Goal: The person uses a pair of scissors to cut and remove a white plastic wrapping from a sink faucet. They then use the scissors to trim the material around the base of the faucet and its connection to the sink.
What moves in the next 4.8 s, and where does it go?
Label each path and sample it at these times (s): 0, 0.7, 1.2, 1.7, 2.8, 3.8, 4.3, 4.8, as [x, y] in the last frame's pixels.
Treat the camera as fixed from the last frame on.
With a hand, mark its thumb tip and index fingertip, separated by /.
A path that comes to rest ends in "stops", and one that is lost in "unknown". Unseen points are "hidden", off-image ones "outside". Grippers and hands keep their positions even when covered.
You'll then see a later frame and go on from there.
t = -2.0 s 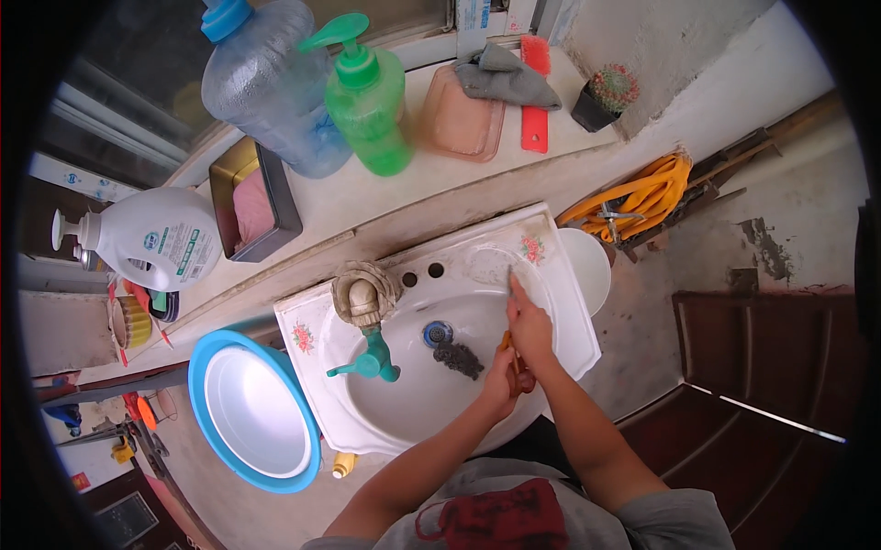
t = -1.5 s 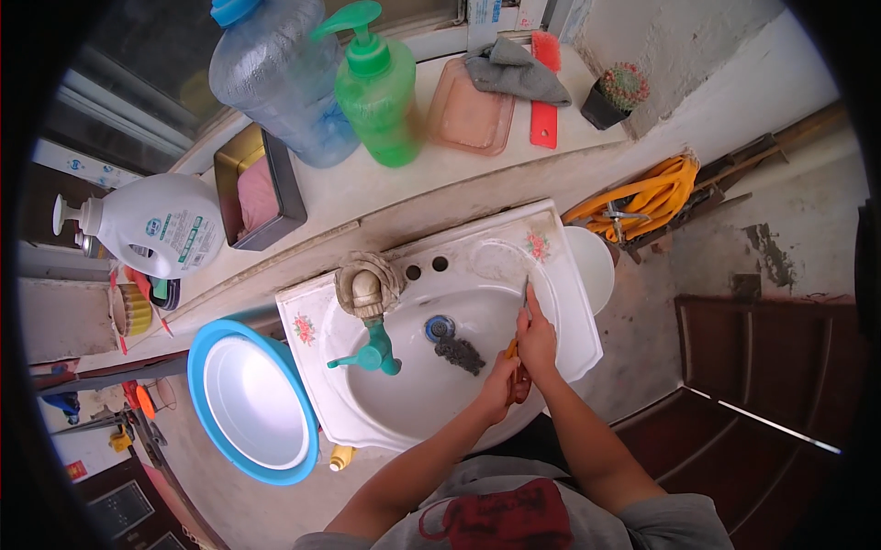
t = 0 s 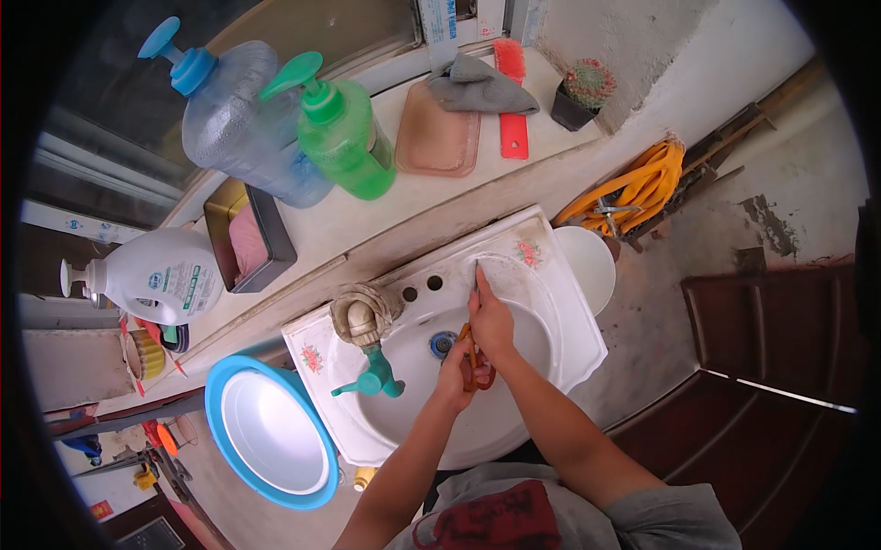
orange and red handled scissors: [474, 335] [467, 329] [497, 323] [523, 309] [541, 313] [547, 301] [541, 300] [525, 304]
left hand: [469, 337]/[483, 342] [467, 331]/[483, 343] [490, 328]/[505, 337] [511, 304]/[530, 314] [545, 311]/[566, 316] [544, 301]/[565, 307] [534, 301]/[552, 311] [528, 304]/[543, 314]
right hand: [477, 294]/[485, 269] [467, 288]/[471, 261] [490, 283]/[494, 256] [514, 265]/[517, 241] [531, 273]/[527, 248] [531, 263]/[530, 238] [525, 261]/[524, 238] [513, 265]/[510, 239]

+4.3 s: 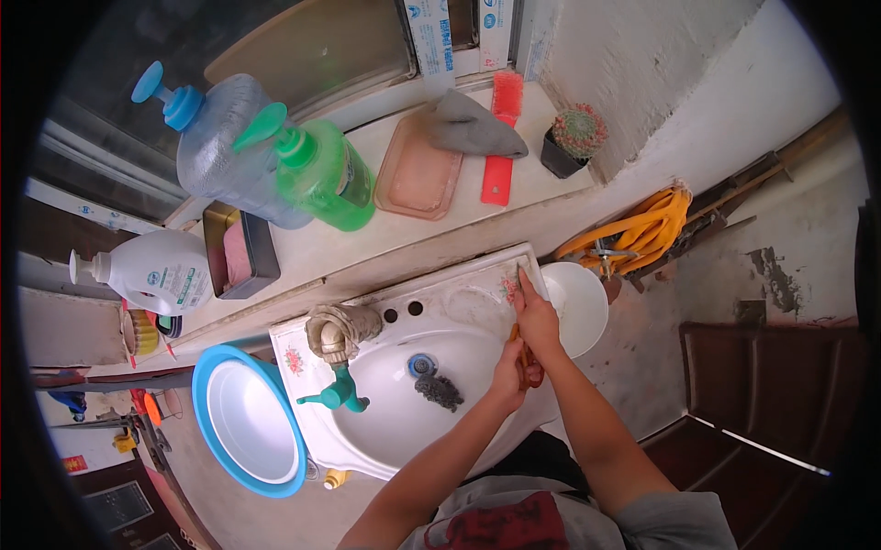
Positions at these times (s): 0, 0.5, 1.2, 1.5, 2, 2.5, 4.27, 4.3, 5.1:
orange and red handled scissors: [522, 337] [505, 339] [538, 326] [546, 327] [579, 331] [605, 306] [604, 307] [603, 304] [608, 312]
left hand: [513, 337]/[530, 350] [507, 340]/[521, 352] [537, 327]/[554, 338] [542, 329]/[555, 340] [570, 332]/[593, 330] [589, 310]/[615, 310] stops
right hand: [513, 295]/[516, 272] [500, 298]/[502, 272] [531, 287]/[532, 262] [545, 287]/[548, 265] [558, 293]/[548, 267] [565, 289]/[546, 271] [562, 279]/[549, 263] [564, 278]/[551, 262] [567, 287]/[552, 273]

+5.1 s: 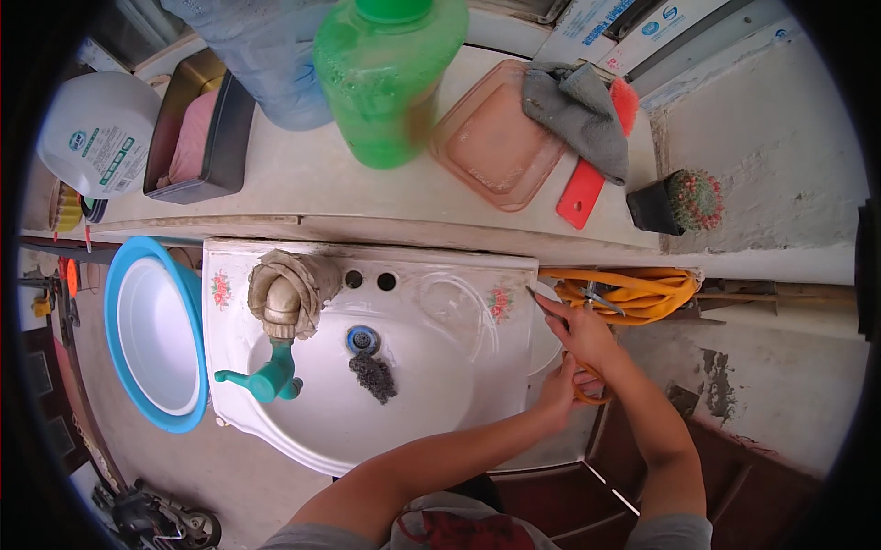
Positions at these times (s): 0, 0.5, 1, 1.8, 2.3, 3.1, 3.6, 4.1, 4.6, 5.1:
orange and red handled scissors: [581, 363] [548, 380] [540, 375] [438, 359] [386, 371] [450, 307] [470, 265] [458, 307] [410, 352] [371, 374]
left hand: [570, 353]/[590, 363] [541, 367]/[558, 378] [533, 363]/[548, 374] [424, 368]/[457, 377] [388, 374]/[428, 376] [462, 306]/[487, 299] [446, 307]/[464, 289] [430, 327]/[444, 316] [388, 358]/[402, 352] [358, 372]/[373, 374]
right hand: [552, 323]/[541, 301] [532, 334]/[527, 307] [529, 328]/[526, 301] [444, 311]/[454, 284] [373, 316]/[372, 287] [412, 299]/[389, 286] [403, 282]/[379, 273] [394, 294]/[379, 278] [381, 310]/[375, 281] [362, 320]/[366, 292]

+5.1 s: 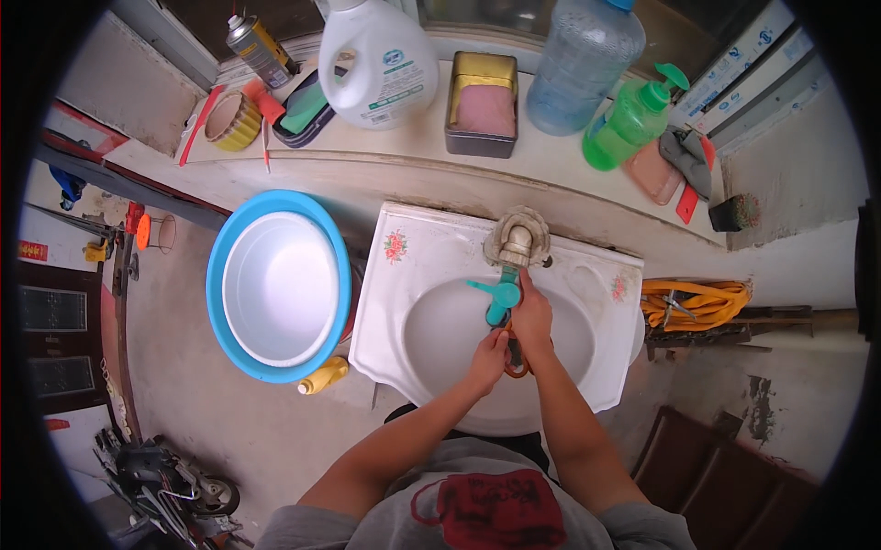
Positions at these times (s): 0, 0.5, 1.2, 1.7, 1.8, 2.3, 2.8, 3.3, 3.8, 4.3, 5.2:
orange and red handled scissors: [515, 337] [455, 341] [463, 283] [465, 241] [451, 243] [469, 307] [491, 363] [559, 309] [532, 299] [542, 275] [549, 290]
left hand: [506, 334]/[515, 338] [451, 339]/[460, 346] [443, 275]/[447, 274] [445, 241]/[448, 233] [438, 256]/[445, 243] [444, 331]/[455, 307] [471, 351]/[484, 340] [554, 302]/[565, 302] [535, 317]/[568, 331] [545, 286]/[568, 285] [539, 298]/[573, 303]
right hand: [516, 291]/[522, 270] [463, 299]/[470, 276] [479, 255]/[501, 242] [471, 239]/[499, 242] [472, 244]/[496, 243] [478, 322]/[496, 296] [507, 363]/[498, 359] [569, 307]/[557, 308] [536, 294]/[530, 301] [543, 269]/[519, 248] [553, 285]/[530, 267]

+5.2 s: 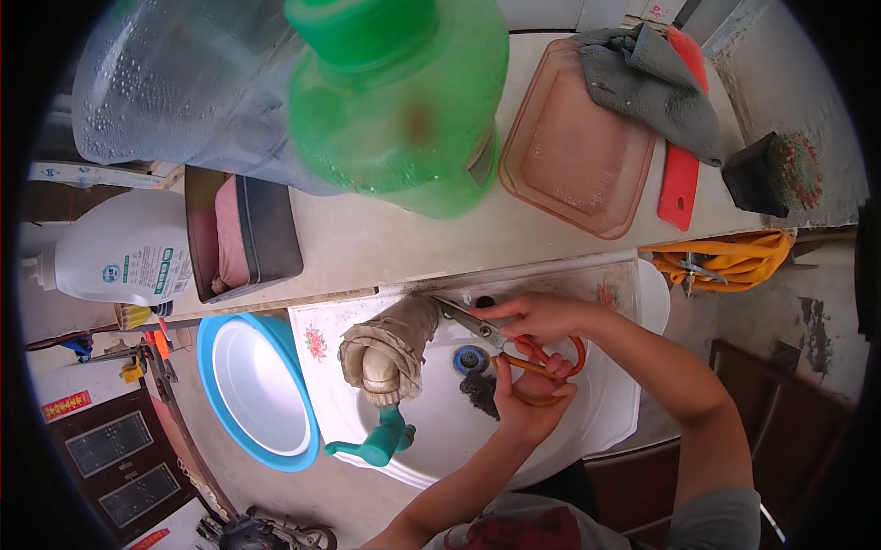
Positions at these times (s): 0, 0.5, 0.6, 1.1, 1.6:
orange and red handled scissors: [501, 341] [474, 320] [471, 317] [476, 344] [491, 345]
left hand: [489, 356]/[536, 352] [476, 331]/[523, 331] [476, 328]/[522, 329] [471, 355]/[510, 353] [480, 357]/[517, 359]
right hand: [505, 333]/[471, 314] [484, 310]/[447, 302] [478, 301]/[441, 288] [481, 332]/[453, 305] [493, 333]/[470, 307]

